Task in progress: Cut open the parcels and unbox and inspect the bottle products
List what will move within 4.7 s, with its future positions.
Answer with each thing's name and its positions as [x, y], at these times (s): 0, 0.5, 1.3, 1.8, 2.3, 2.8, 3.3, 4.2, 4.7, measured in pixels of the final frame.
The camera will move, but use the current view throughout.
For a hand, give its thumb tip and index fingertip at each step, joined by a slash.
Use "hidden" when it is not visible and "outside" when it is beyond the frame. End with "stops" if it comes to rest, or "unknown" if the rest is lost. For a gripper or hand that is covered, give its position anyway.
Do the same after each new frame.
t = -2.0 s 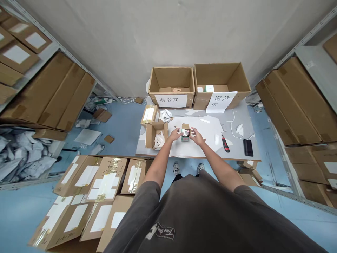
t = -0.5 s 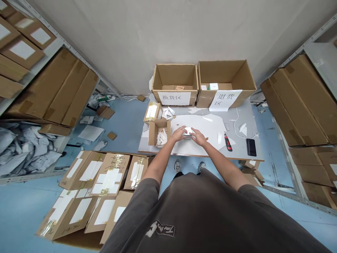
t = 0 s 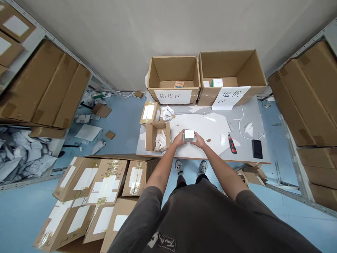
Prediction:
small white and green product box: [189, 135] [190, 132] [201, 118] [254, 63] [269, 44] [263, 59] [269, 65] [215, 118] [215, 118]
left hand: [186, 143]/[186, 130] [189, 139]/[188, 129] [196, 126]/[198, 113] [226, 86]/[229, 70] [238, 73]/[239, 60] [245, 80]/[244, 69] [244, 83]/[243, 64] [187, 106]/[181, 86] [110, 171]/[81, 167]
right hand: [191, 142]/[192, 131] [190, 138]/[191, 131] [199, 124]/[202, 115] [229, 86]/[235, 72] [241, 73]/[244, 62] [242, 82]/[246, 72] [247, 83]/[253, 65] [198, 103]/[200, 81] [131, 147]/[112, 131]

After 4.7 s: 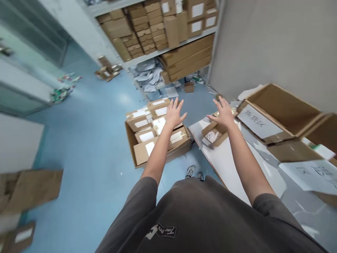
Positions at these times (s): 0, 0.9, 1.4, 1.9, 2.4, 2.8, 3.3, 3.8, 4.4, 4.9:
left hand: [187, 115]/[183, 100] [136, 123]/[131, 115] [139, 122]/[137, 115] [159, 135]/[155, 124] [163, 134]/[157, 125] [160, 133]/[155, 123] [158, 132]/[152, 123] [169, 129]/[165, 117] [201, 141]/[207, 130] [201, 139]/[203, 137]
right hand: [208, 116]/[213, 99] [154, 116]/[152, 103] [156, 117]/[157, 106] [172, 125]/[174, 116] [175, 128]/[176, 116] [175, 126]/[174, 115] [173, 127]/[172, 114] [181, 128]/[183, 115] [209, 146]/[219, 136] [210, 144]/[212, 140]

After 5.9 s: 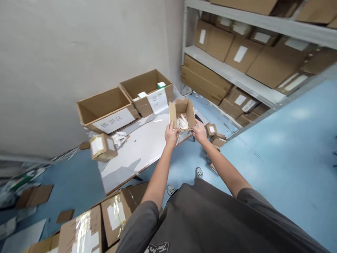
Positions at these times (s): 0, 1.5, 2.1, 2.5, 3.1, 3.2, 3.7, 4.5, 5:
open cardboard box with packing paper: [182, 116] [226, 143] hidden hidden hidden hidden hidden hidden hidden
taped brown parcel with white labels and handwriting: [39, 246] [39, 246] [39, 246] [39, 246] [39, 246] [39, 246] outside outside [66, 183]
left hand: [177, 132]/[179, 130] [197, 122]/[192, 114] [124, 175]/[105, 174] [81, 248]/outside outside outside outside outside [77, 202]/[53, 210]
right hand: [194, 131]/[191, 128] [210, 119]/[210, 111] [141, 151]/[132, 142] [97, 202]/[75, 202] [62, 232]/[30, 246] [60, 235]/[29, 248] [59, 239]/[40, 245] [52, 237]/[31, 239] [95, 169]/[81, 163]

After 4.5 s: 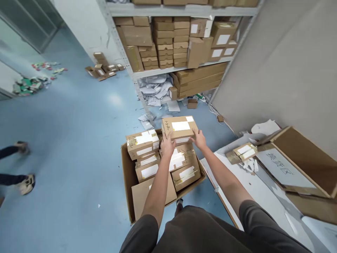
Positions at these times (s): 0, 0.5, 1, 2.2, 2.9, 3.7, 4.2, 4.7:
taped brown parcel with white labels and handwriting: [180, 129] [233, 148] [283, 204] [275, 217] [271, 217] [274, 217] [274, 219] [276, 217]
left hand: [174, 140]/[171, 132] [220, 162]/[219, 149] [264, 210]/[265, 196] [259, 209]/[261, 197] [252, 216]/[256, 198] [258, 198]/[256, 192] [285, 209]/[285, 202] [259, 229]/[263, 208]
right hand: [191, 137]/[193, 129] [239, 164]/[247, 154] [285, 227]/[296, 219] [272, 243]/[286, 241] [272, 244]/[279, 234] [275, 240]/[283, 235] [272, 237]/[271, 238] [267, 231]/[279, 231]

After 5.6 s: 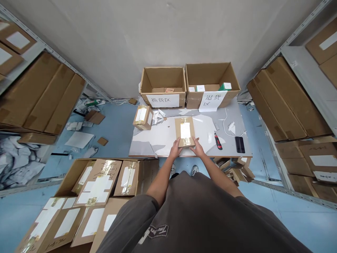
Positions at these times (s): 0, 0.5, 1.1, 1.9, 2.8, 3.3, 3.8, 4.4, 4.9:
taped brown parcel with white labels and handwriting: [185, 132] [184, 134] [181, 127] [181, 126] [181, 129] [183, 132] stops
left hand: [182, 148]/[179, 137] [180, 138]/[176, 129] [178, 127]/[171, 117] [178, 137]/[175, 128] [177, 131]/[173, 123] [177, 129]/[173, 120] [179, 143]/[176, 131] [179, 147]/[178, 136] [176, 137]/[176, 128]
right hand: [190, 148]/[192, 136] [189, 135]/[190, 129] [186, 123]/[188, 117] [187, 137]/[187, 127] [187, 131]/[189, 122] [187, 126]/[190, 119] [186, 138]/[188, 129] [189, 146]/[187, 137] [188, 136]/[190, 125]

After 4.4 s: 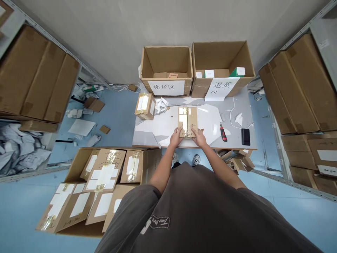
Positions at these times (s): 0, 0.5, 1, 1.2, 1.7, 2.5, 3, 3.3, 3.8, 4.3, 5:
taped brown parcel with white labels and handwriting: [187, 122] [188, 124] [190, 115] [190, 113] [190, 114] [188, 118] [184, 122] [183, 120] [183, 120] [183, 120] [188, 120]
left hand: [183, 138]/[182, 127] [181, 128]/[180, 119] [185, 116]/[182, 106] [184, 112]/[183, 107] [181, 123]/[180, 112] [182, 123]/[179, 115] [178, 121]/[174, 111] [177, 125]/[173, 117] [180, 135]/[178, 126] [180, 135]/[178, 126] [181, 136]/[175, 125]
right hand: [193, 138]/[191, 128] [194, 127]/[196, 116] [195, 109]/[199, 102] [196, 112]/[196, 106] [196, 121]/[198, 112] [195, 122]/[196, 113] [188, 117]/[191, 107] [189, 122]/[192, 113] [189, 132]/[191, 124] [190, 132]/[191, 124] [186, 133]/[185, 126]

